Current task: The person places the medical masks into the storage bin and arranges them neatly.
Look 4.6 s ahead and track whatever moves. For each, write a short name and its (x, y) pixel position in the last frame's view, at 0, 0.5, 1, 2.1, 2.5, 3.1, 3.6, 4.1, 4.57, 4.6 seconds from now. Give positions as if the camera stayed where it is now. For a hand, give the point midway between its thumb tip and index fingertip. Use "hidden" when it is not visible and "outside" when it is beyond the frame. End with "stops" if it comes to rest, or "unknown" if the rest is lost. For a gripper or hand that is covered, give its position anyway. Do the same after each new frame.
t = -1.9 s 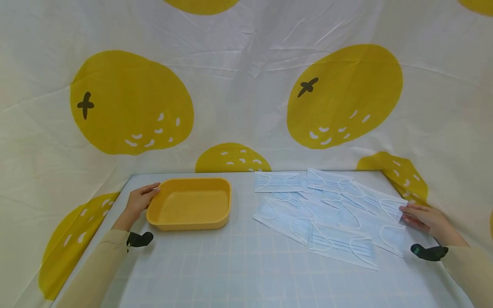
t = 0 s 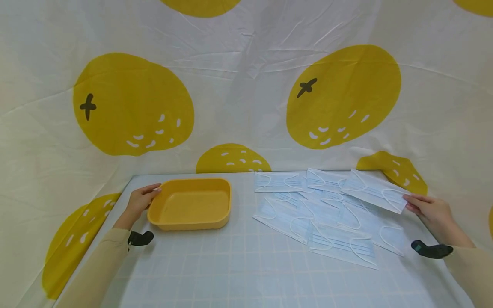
light blue medical mask: hidden (370, 189) (347, 194) (320, 195) (311, 192) (294, 191) (280, 192) (266, 191) (250, 189) (249, 189)

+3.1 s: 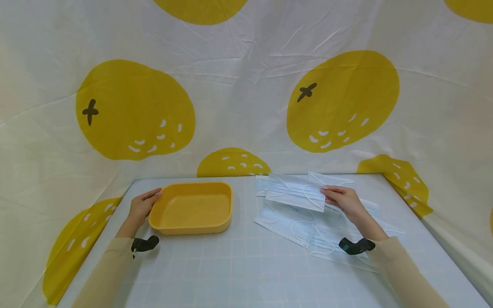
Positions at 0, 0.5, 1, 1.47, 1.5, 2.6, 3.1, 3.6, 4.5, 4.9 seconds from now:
light blue medical mask: (295, 194) (281, 195) (267, 194) (251, 193) (250, 193) (215, 202) (204, 201) (199, 203) (195, 207) (193, 208)
right hand: (323, 189) (308, 191) (294, 190) (279, 189) (278, 189) (239, 195) (228, 194) (222, 195) (212, 194) (211, 196)

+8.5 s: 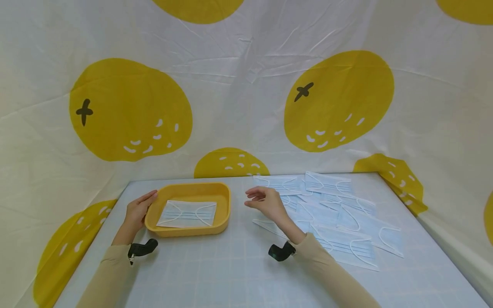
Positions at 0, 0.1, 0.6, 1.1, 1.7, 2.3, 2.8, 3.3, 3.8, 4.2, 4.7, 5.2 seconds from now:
right hand: (244, 200) (248, 200) (267, 201) (287, 200) (309, 197) (327, 189) (341, 185) (350, 180) (356, 177) stops

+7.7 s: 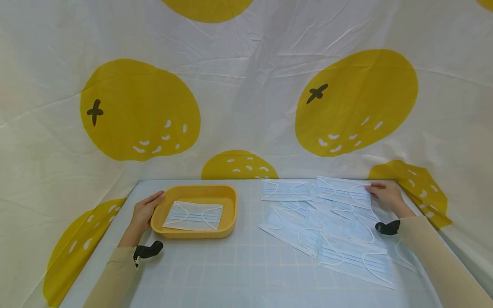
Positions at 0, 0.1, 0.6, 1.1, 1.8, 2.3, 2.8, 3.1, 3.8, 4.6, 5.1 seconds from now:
light blue medical mask: (344, 192) (344, 191) (344, 192) (346, 193) (347, 192) (343, 193) (336, 196) (330, 199) (316, 199) (292, 200) (281, 198)
right hand: (369, 188) (370, 187) (372, 187) (375, 189) (380, 188) (376, 189) (367, 192) (363, 194) (350, 194) (322, 192) (310, 191)

